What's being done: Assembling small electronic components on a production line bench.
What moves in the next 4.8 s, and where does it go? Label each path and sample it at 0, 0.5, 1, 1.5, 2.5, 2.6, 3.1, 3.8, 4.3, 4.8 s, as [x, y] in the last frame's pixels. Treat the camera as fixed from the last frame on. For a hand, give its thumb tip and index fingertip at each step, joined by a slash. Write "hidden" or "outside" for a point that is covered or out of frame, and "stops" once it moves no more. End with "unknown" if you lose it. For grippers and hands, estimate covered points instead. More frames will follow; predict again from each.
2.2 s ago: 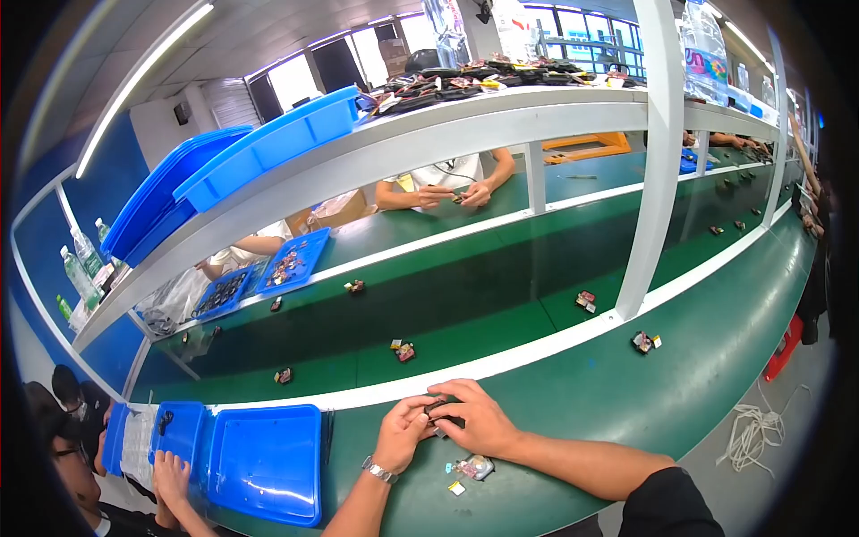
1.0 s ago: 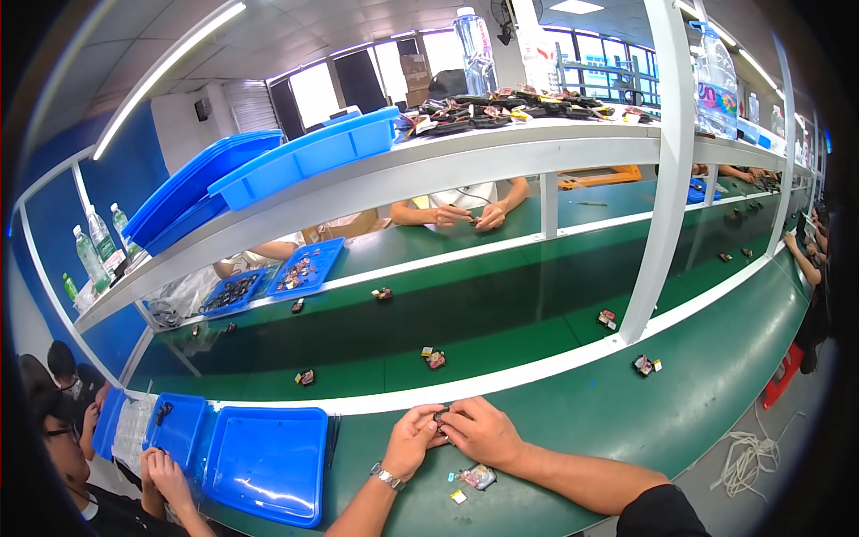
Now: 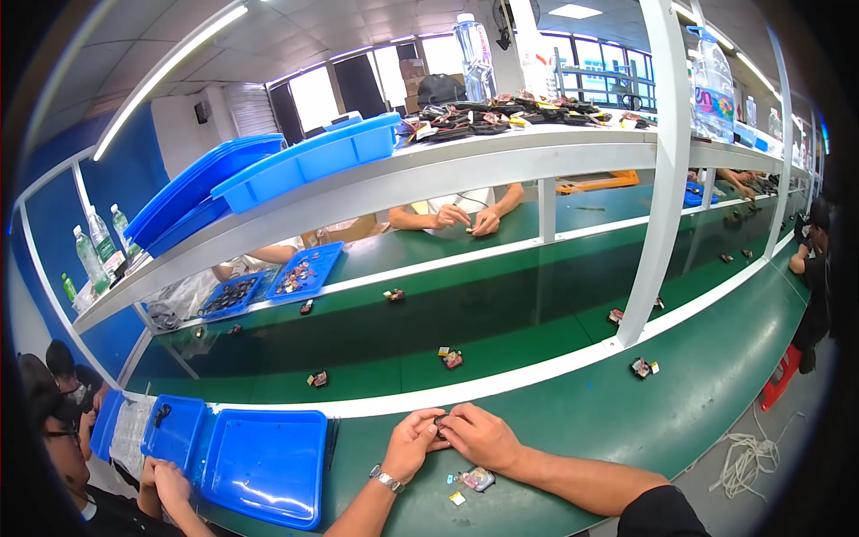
small black electronic module with battery: [440, 423] [441, 426] [440, 429] [435, 433] [427, 430] [428, 430] [429, 426] [554, 344] stops
small black electronic module with battery: [452, 358] [452, 358] [452, 358] [452, 358] [452, 358] [452, 358] [452, 358] [508, 354] [406, 465] [409, 446]
right hand: [445, 433]/[447, 426] [446, 434]/[448, 425] [443, 434]/[449, 424] [444, 430]/[445, 420] [438, 429]/[441, 422] [438, 427]/[439, 420] [456, 406]/[457, 397] [511, 353]/[530, 330] [460, 435]/[441, 402] [446, 431]/[434, 417]

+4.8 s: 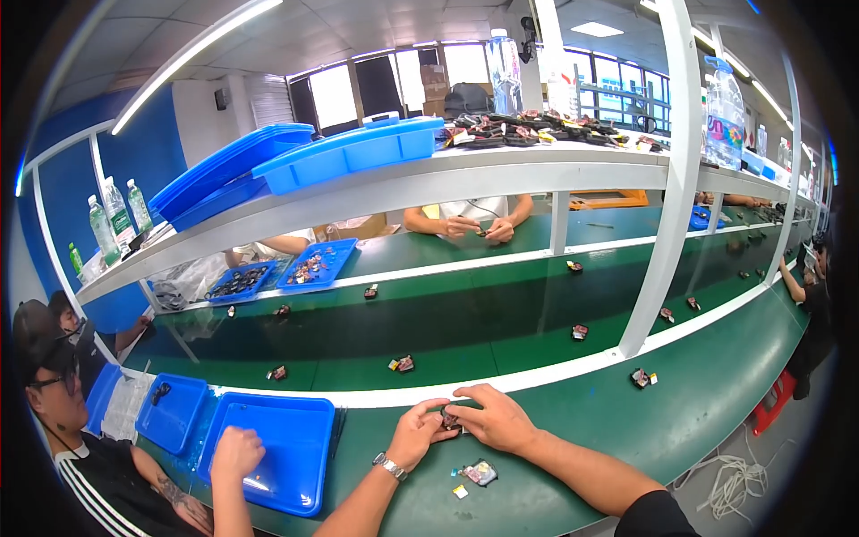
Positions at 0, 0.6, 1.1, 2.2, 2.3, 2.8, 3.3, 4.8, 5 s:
small black electronic module with battery: [451, 420] [458, 412] [463, 415] [476, 409] [475, 410] [478, 409] [482, 408] [470, 414] [470, 414]
right hand: [461, 423]/[451, 409] [459, 427]/[457, 421] [459, 433]/[456, 426] [455, 431]/[450, 422] [456, 431]/[450, 423] [457, 430]/[449, 422] [453, 430]/[443, 421] [457, 430]/[457, 418] [459, 429]/[459, 421]

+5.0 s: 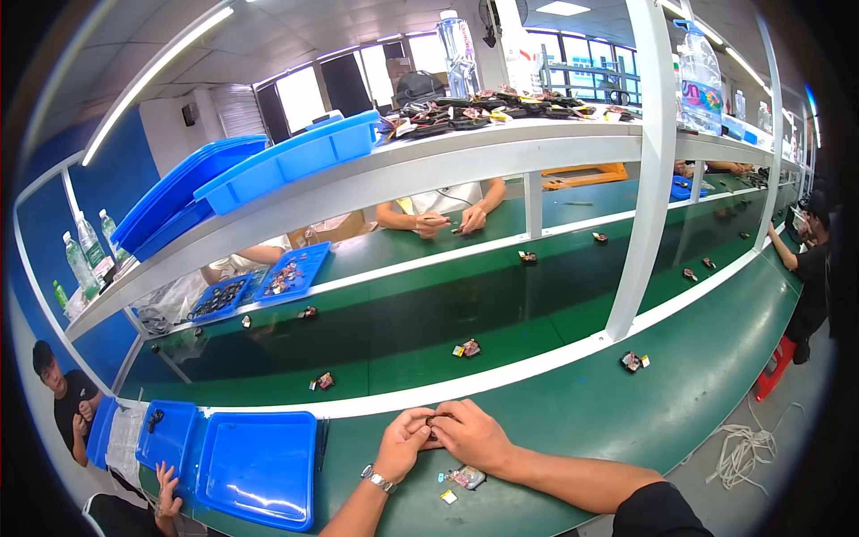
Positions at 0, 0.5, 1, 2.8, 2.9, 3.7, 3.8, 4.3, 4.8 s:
small black electronic module with battery: [432, 427] [434, 424] hidden [544, 330] stops
small black electronic module with battery: [470, 348] [470, 348] [470, 348] [432, 432] [432, 432] [438, 433] [438, 433] [440, 429] [442, 427]
right hand: [440, 432]/[439, 423] [436, 432]/[435, 417] [516, 342]/[524, 311] [452, 437]/[447, 430] [451, 437]/[445, 431] [451, 438]/[447, 431] [450, 438]/[446, 432] stops

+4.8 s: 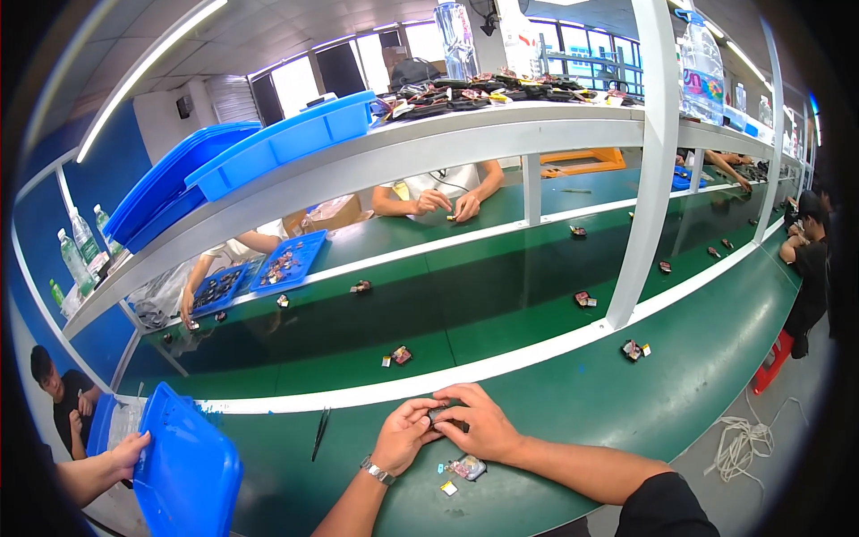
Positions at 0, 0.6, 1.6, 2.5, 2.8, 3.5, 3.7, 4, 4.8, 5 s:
small black electronic module with battery: [439, 416] [443, 417] [438, 413] [430, 414] [433, 412] [470, 340] [497, 325] [508, 320] stops
small black electronic module with battery: [401, 354] [401, 354] [401, 354] [401, 354] [401, 354] [401, 354] [401, 354] [442, 354] [417, 410] [415, 408]
left hand: [428, 417]/[436, 403] [430, 417]/[437, 403] [427, 420]/[429, 407] [431, 413]/[435, 399] [434, 415]/[437, 401] [415, 403]/[412, 388] [418, 399]/[421, 390] [420, 399]/[422, 391] [421, 413]/[430, 396] [421, 414]/[428, 395]
right hand: [440, 427]/[438, 418] [440, 429]/[436, 418] [439, 429]/[431, 418] [444, 418]/[441, 408] [444, 418]/[442, 409] [490, 325]/[493, 321] [511, 311]/[519, 301] [474, 345]/[487, 321] [450, 422]/[430, 401] [446, 419]/[433, 403]

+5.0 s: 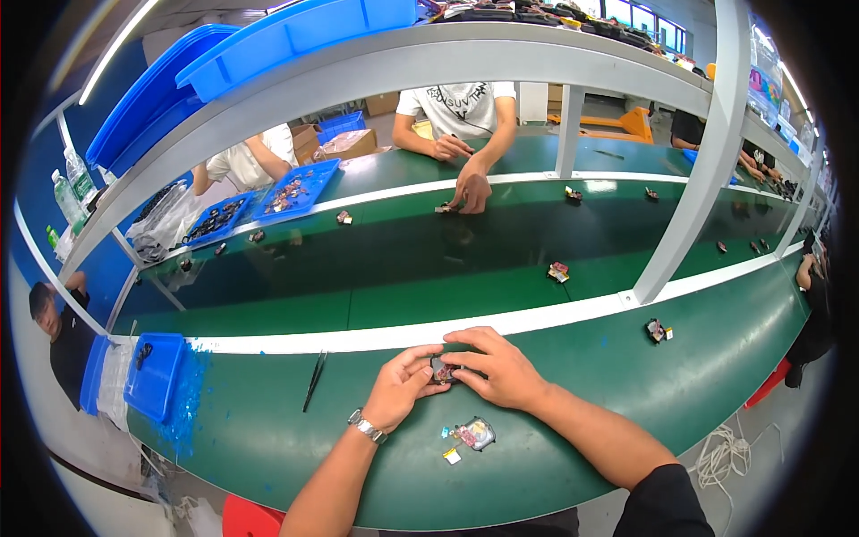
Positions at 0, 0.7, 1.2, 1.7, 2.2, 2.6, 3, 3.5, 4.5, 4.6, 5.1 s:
small black electronic module with battery: [443, 371] [449, 371] [458, 374] [464, 375] [458, 373] [465, 372] [461, 370] [462, 372] [462, 374] [461, 375] [455, 337]
left hand: [432, 368]/[440, 347] [440, 383]/[445, 354] [434, 377]/[444, 356] [433, 370]/[440, 354] [429, 370]/[435, 354] [433, 370]/[438, 354] [430, 368]/[434, 352] [433, 368]/[438, 351] [437, 369]/[443, 352] [436, 368]/[442, 352] [433, 356]/[426, 330]
right hand: [459, 377]/[447, 358] [452, 379]/[447, 372] [453, 379]/[450, 373] [446, 380]/[439, 370] [444, 383]/[432, 371] [445, 381]/[435, 370] [444, 383]/[432, 368] [450, 375]/[446, 364] [452, 374]/[450, 364] [451, 374]/[449, 364] [461, 332]/[459, 317]

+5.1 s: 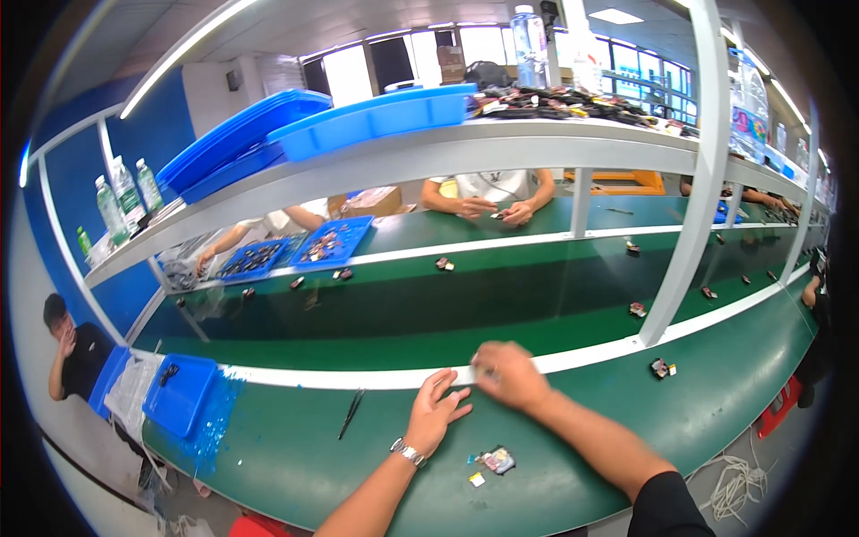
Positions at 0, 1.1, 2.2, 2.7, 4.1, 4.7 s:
small black electronic module with battery: [479, 371] [545, 314] stops
black electronic module with silver face: [498, 460] [482, 434] [475, 420] [476, 419] [481, 415] [481, 411]
left hand: [456, 395]/[450, 372] [471, 409]/[478, 402] stops
right hand: [482, 374]/[480, 361] [498, 444]/[478, 401] [485, 432]/[477, 417] [483, 430]/[479, 422] [477, 424]/[472, 414] [481, 423]/[474, 412]

